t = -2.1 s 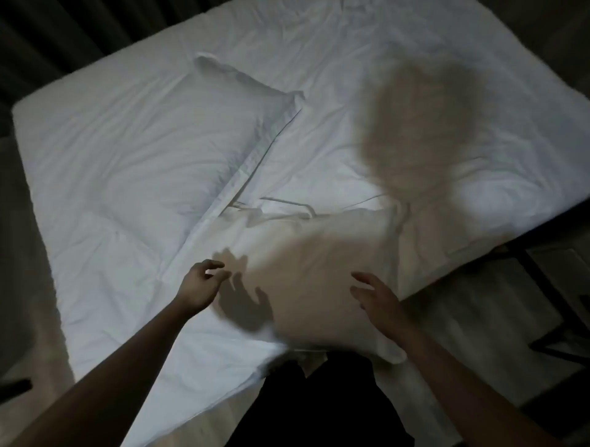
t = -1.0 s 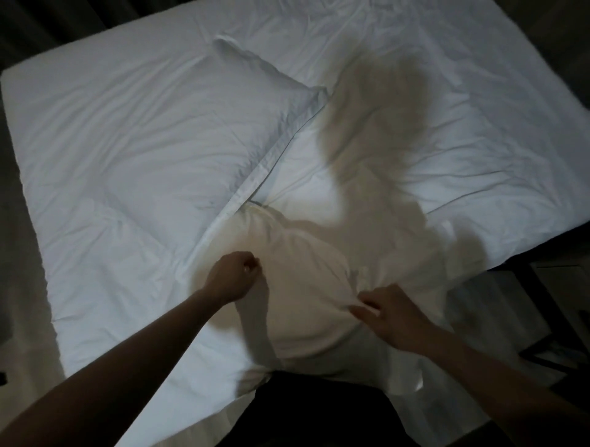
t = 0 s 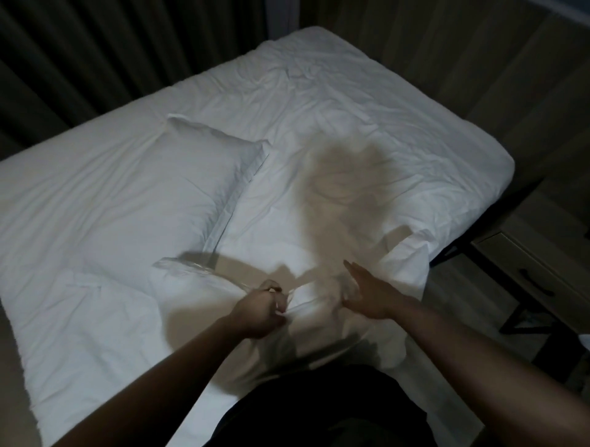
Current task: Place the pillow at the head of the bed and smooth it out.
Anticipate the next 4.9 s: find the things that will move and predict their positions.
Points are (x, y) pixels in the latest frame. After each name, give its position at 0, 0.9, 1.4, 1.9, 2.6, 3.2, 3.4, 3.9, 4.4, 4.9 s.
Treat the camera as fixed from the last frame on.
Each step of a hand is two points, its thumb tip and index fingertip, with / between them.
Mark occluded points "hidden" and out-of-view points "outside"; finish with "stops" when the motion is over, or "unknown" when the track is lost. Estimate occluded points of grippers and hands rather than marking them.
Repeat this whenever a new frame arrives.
white pillow: (295, 318) (337, 305) (467, 242) (553, 173) (542, 107) (550, 81) (551, 83) (570, 75) (580, 73) (566, 69)
left hand: (280, 322)/(275, 316) (264, 255)/(250, 265) (386, 181)/(362, 195) (470, 105)/(451, 121) (481, 53)/(464, 66) (503, 32)/(490, 41) (508, 35)/(495, 44) (540, 22)/(520, 33) (550, 24)/(538, 30) (497, 26)/(491, 12)
right hand: (340, 304)/(347, 262) (396, 269)/(417, 285) (533, 219)/(560, 239) outside outside outside outside outside outside (581, 53)/(585, 46)

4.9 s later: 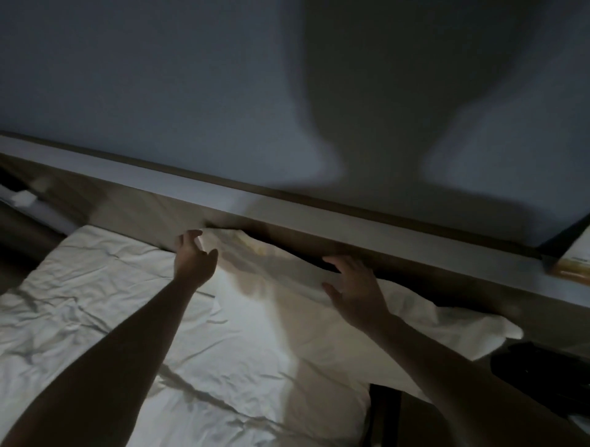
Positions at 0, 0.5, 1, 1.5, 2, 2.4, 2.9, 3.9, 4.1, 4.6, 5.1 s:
white pillow: (318, 313) (329, 316) (324, 318) (324, 315) (322, 312) (329, 313) (329, 313) (347, 312) (347, 314) (354, 317) (355, 320)
left hand: (216, 254)/(201, 236) (216, 241)/(215, 240) (217, 261)/(216, 262) (207, 234)/(208, 224) (210, 223)/(195, 212) (259, 280)/(257, 248) (347, 288)/(345, 269) (344, 260)/(340, 261) (354, 265)/(348, 267) (357, 271)/(353, 274) (258, 256)/(254, 240)
right hand: (324, 284)/(326, 260) (301, 278)/(307, 264) (308, 266)/(309, 265) (325, 272)/(329, 275) (338, 268)/(342, 267) (428, 316)/(432, 301) (436, 324)/(445, 310) (511, 304)/(510, 302) (513, 309)/(511, 312) (522, 316)/(524, 315) (380, 304)/(386, 279)

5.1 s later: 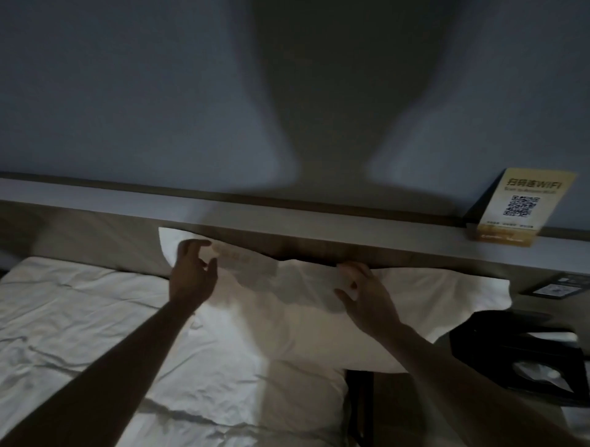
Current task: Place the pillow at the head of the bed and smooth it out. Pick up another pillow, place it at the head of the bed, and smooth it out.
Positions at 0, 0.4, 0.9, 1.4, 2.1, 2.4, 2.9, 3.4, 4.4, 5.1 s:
white pillow: (313, 309) (319, 311) (317, 312) (313, 309) (314, 309) (315, 308) (320, 310) (322, 309) (296, 286) (296, 286)
left hand: (213, 262)/(207, 246) (199, 259)/(190, 238) (192, 247)/(161, 233) (178, 232)/(177, 236) (259, 291)/(238, 268) (266, 298)/(246, 275) (270, 299)/(251, 272) (276, 304)/(261, 276) outside unknown
right hand: (334, 289)/(338, 266) (289, 276)/(293, 256) (293, 262)/(287, 259) (301, 256)/(302, 257) (363, 292)/(361, 279) (371, 296)/(378, 287) (393, 275)/(391, 272) (388, 308)/(400, 281) outside outside

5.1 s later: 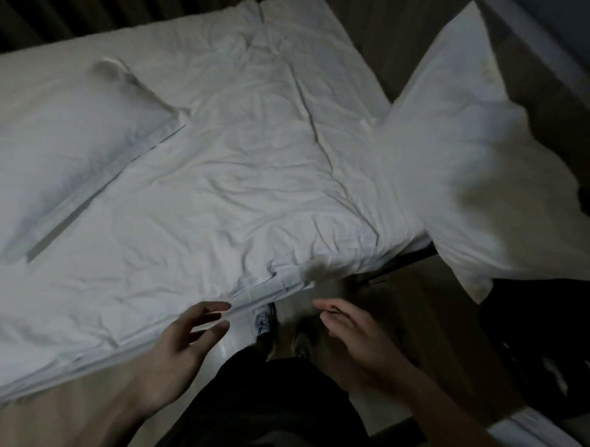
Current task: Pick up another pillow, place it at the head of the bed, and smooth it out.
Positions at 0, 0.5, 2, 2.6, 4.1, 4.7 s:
left hand: (223, 323)/(230, 304) (43, 446)/(62, 418) outside outside outside outside
right hand: (322, 314)/(313, 305) (159, 387)/(146, 378) outside outside outside outside

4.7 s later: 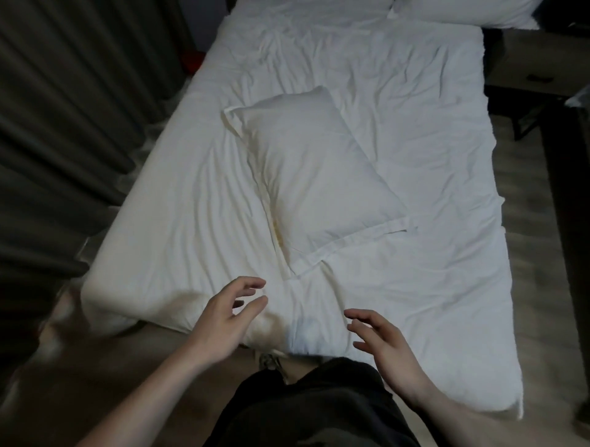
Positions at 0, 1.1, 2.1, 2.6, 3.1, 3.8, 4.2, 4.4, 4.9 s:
white pillow: (312, 175) (306, 176) (247, 221) (219, 219) (213, 225) (144, 219) (92, 194) (90, 179) (99, 131)
left hand: (261, 295)/(265, 287) (281, 230)/(271, 238) (184, 261)/(188, 257) (116, 246)/(102, 229) (49, 228)/(52, 217) outside outside outside outside
right hand: (355, 324)/(344, 315) (298, 275)/(295, 272) (228, 264)/(240, 257) (196, 223)/(193, 177) (168, 219)/(182, 216) outside/(12, 153) outside outside/(0, 137) outside

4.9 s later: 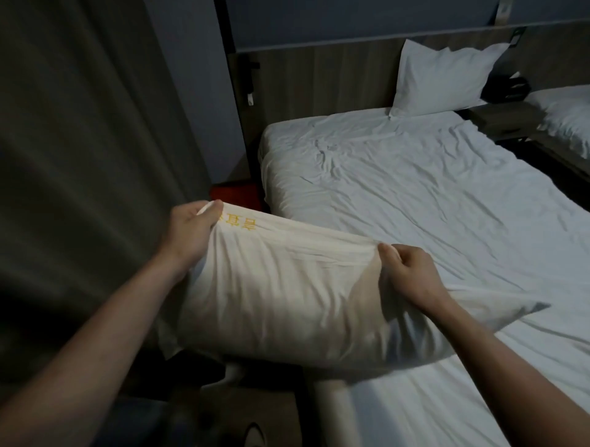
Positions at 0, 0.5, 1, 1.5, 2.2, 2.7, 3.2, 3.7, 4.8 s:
white pillow: (309, 300) (247, 229) (266, 183) (256, 120) (248, 86) (270, 85) (272, 106) (283, 108) (306, 85)
left hand: (221, 199)/(223, 219) (170, 149)/(176, 173) (207, 121)/(209, 141) (205, 80)/(210, 97) (213, 60)/(218, 67) (242, 79)/(246, 82) (244, 88)/(248, 91) (251, 83)/(251, 91) (275, 52)/(275, 60)
right hand: (382, 244)/(400, 270) (321, 193)/(336, 208) (323, 148)/(327, 169) (299, 94)/(308, 105) (287, 57)/(290, 66) (298, 65)/(301, 71) (291, 86)/(297, 93) (299, 91)/(304, 95) (335, 49)/(337, 55)

